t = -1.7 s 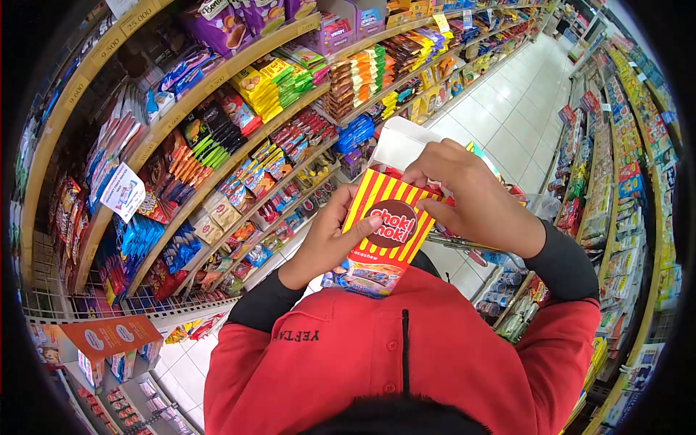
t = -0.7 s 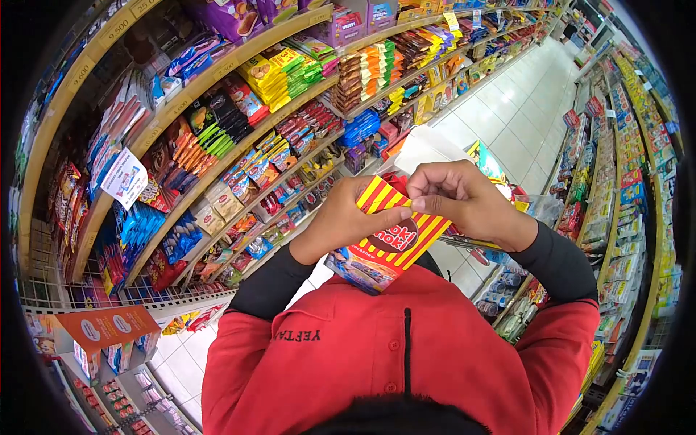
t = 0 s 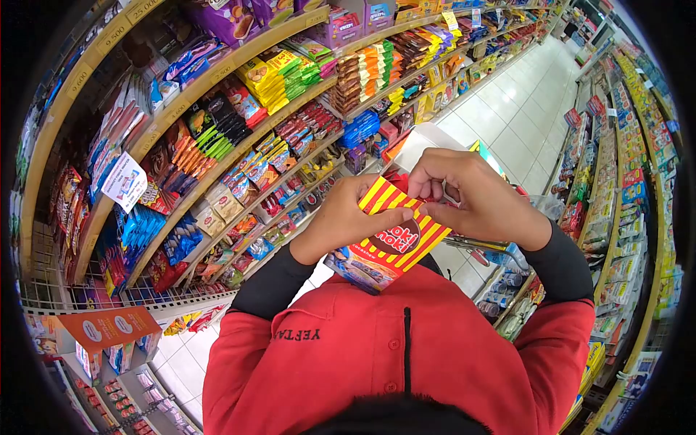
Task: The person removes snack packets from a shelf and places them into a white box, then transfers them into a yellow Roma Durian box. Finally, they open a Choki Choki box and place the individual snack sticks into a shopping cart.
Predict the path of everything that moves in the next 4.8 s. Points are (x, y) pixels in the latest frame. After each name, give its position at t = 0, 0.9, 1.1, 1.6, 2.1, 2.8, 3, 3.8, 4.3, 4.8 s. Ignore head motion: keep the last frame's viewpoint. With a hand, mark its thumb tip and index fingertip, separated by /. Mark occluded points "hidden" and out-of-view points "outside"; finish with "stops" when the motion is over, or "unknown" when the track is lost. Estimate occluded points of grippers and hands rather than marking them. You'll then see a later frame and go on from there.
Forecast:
red and yellow Choki Choki box: (386, 236) (378, 232) (375, 232) (376, 229) (379, 222) (391, 238) (388, 242) (370, 247) (372, 233) (361, 242)
left hand: (409, 216)/(399, 200) (391, 204)/(389, 194) (387, 203)/(387, 192) (392, 209)/(386, 185) (371, 202)/(383, 174) (404, 247)/(395, 182) (400, 246)/(392, 187) (361, 230)/(381, 188) (344, 193)/(398, 178) (371, 227)/(383, 184)
right hand: (431, 204)/(423, 195) (427, 203)/(423, 195) (423, 206)/(423, 196) (435, 217)/(433, 201) (420, 218)/(422, 201) (413, 214)/(423, 194) (408, 230)/(424, 208) (404, 207)/(406, 186) (409, 171)/(408, 161) (432, 187)/(430, 175)

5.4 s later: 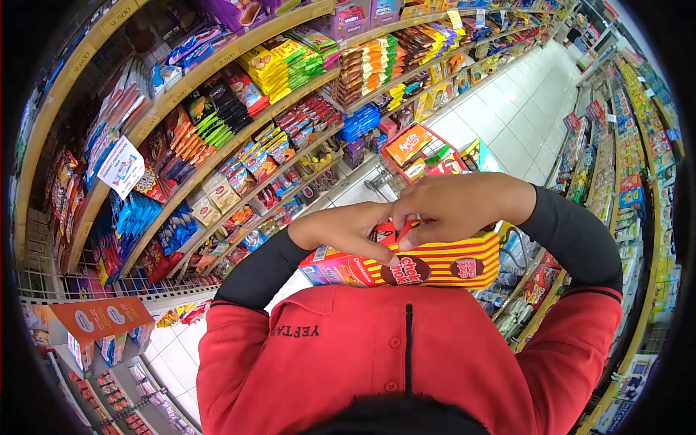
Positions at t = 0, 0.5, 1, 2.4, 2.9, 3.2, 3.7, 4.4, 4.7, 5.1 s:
red and yellow Choki Choki box: (375, 263) (378, 267) (375, 267) (376, 259) (368, 238) (366, 237) (360, 235) (313, 177) (329, 175) (389, 198)
striped cardboard box top: hidden hidden hidden hidden (444, 207) (442, 217) (482, 198) (568, 206) (598, 235) (585, 235)
left hand: (390, 265)/(402, 238) (402, 267)/(406, 249) (403, 265)/(393, 249) (397, 261)/(404, 233) (381, 224)/(394, 206) (379, 222)/(392, 205) (361, 224)/(378, 196) (267, 153)/(309, 121) (286, 142)/(330, 125) (349, 180)/(362, 149)
right hand: (405, 249)/(409, 230) (419, 259)/(422, 248) (419, 259)/(417, 250) (423, 239)/(426, 238) (426, 195)/(434, 177) (426, 204)/(431, 196) (488, 179)/(487, 182) (589, 197)/(593, 184) (618, 237)/(619, 226) (594, 227)/(591, 219)

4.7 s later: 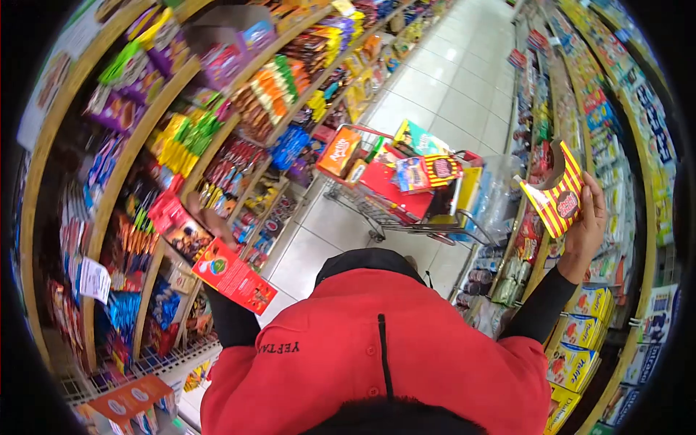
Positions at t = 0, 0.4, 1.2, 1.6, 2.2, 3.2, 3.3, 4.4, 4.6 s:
red and yellow Choki Choki box: (211, 257) (292, 241) (365, 285) (378, 281) (386, 207) (361, 174) (361, 183) (366, 202) (360, 198)
striped cardboard box top: (556, 198) (556, 182) (492, 180) (474, 195) (468, 177) stops
left hand: (167, 245)/(195, 213) (237, 247)/(246, 208) (326, 309)/(316, 269) (344, 305)/(335, 262) (385, 220)/(347, 206) (376, 179)/(314, 138) (370, 185)/(312, 142) (340, 234)/(373, 159) (338, 232)/(366, 155)
right hand: (588, 188)/(586, 173) (561, 172)/(555, 165) (489, 178)/(486, 170) (469, 176)/(470, 171) (518, 172)/(516, 164) (423, 177)/(411, 116) (437, 171)/(417, 121) (387, 161)/(371, 163) (386, 173)/(372, 170)

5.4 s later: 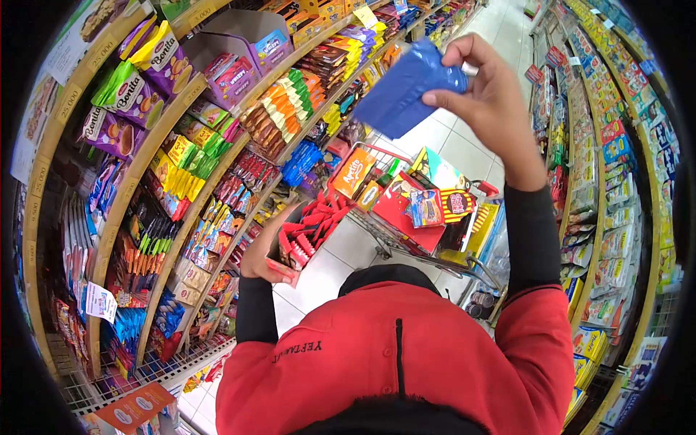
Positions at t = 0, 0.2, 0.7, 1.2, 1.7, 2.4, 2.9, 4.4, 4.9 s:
red and yellow Choki Choki box: (307, 235) (284, 246) (274, 241) (381, 185) (391, 189) (423, 189) (389, 194) (392, 217) (422, 214)
flat blue packet: (408, 90) (404, 125) hidden hidden hidden hidden hidden hidden hidden
second Choki Choki box: (440, 207) (440, 207) (440, 207) (440, 207) (437, 208) (484, 191) (443, 202) (467, 195) (467, 195)
red Choki Choki stick pack: hidden hidden hidden hidden hidden hidden hidden (469, 167) (510, 144)
left hand: (291, 282)/(303, 206) (273, 294)/(274, 239) (273, 276)/(266, 232) (390, 215)/(376, 170) (395, 219)/(387, 173) (419, 216)/(418, 169) (375, 205)/(387, 189) (378, 235)/(385, 218) (411, 225)/(415, 199)
right hand: (427, 98)/(437, 59) (410, 125)/(411, 117) (381, 142)/(385, 131) (454, 159)/(456, 152) (460, 201)/(467, 197) (505, 190)/(506, 184) (461, 191)/(466, 189) (481, 170)/(484, 171) (546, 129)/(550, 126)

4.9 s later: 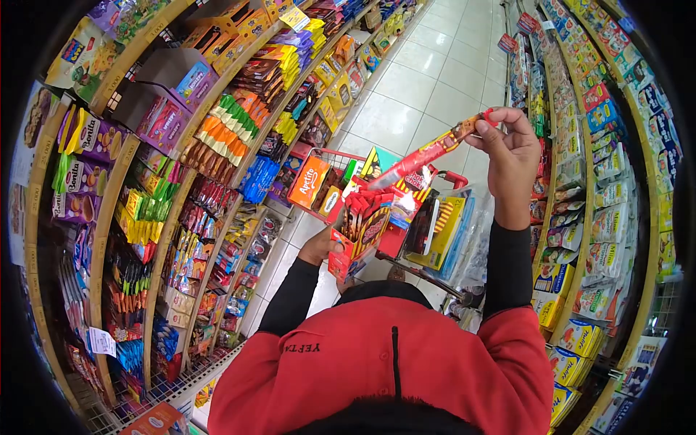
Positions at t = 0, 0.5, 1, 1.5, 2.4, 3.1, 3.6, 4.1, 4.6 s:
red and yellow Choki Choki box: (359, 231) (362, 239) (348, 241) (342, 256) (373, 252) (362, 258) (358, 247) (337, 249) (335, 250)
red Choki Choki stick pack: (432, 150) (386, 205) hidden hidden hidden hidden hidden hidden hidden
red Choki Choki stick pack: hidden hidden hidden hidden (450, 166) (398, 205) (369, 209) hidden hidden
left hand: (341, 248)/(356, 212) (361, 252)/(367, 206) (350, 256)/(344, 219) (346, 265)/(340, 231) (374, 266)/(374, 223) (366, 275)/(363, 226) (363, 256)/(361, 218) (333, 259)/(336, 227) (332, 260)/(336, 229)
right hand: (482, 122)/(489, 117) (398, 182)/(397, 178) (433, 148)/(428, 147) (427, 179)/(429, 178) (508, 126)/(497, 121) (413, 188)/(401, 145) (379, 188)/(365, 169) (414, 173)/(415, 171) (460, 133)/(457, 132)

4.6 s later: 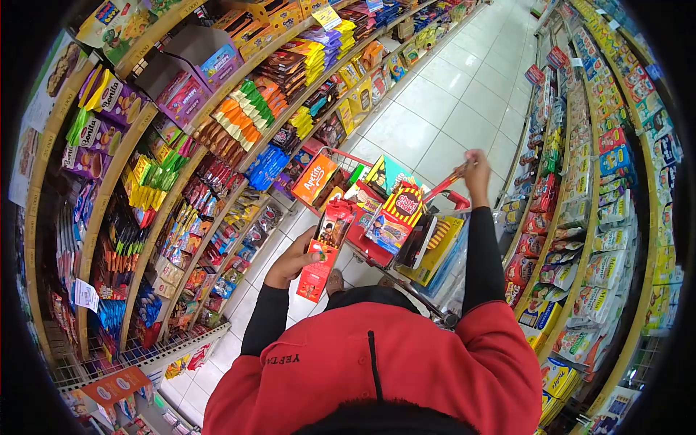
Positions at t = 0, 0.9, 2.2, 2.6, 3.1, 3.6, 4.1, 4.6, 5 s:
red and yellow Choki Choki box: (325, 248) (342, 256) (333, 248) (345, 245) (339, 238) (318, 250) (330, 244) (341, 234) (335, 232)
red Choki Choki stick pack: (447, 181) (372, 230) hidden hidden hidden hidden hidden hidden hidden
red Choki Choki stick pack: hidden hidden (426, 152) (378, 203) (350, 214) hidden hidden hidden hidden
red and blue snack stick pack: hidden hidden hidden hidden hidden hidden (434, 155) (389, 196) (389, 198)
left hand: (319, 256)/(330, 228) (345, 259)/(353, 231) (335, 258)/(336, 231) (353, 246)/(347, 225) (343, 246)/(336, 219) (321, 255)/(315, 234) (334, 249)/(325, 226) (360, 251)/(331, 209) (356, 252)/(320, 212)
right hand: (469, 155)/(466, 154) (382, 206)/(380, 200) (466, 138)/(458, 139) (412, 165)/(411, 168) (396, 170)/(396, 163) (412, 186)/(413, 187) (462, 133)/(462, 132) (424, 153)/(429, 152) (431, 155)/(434, 157)

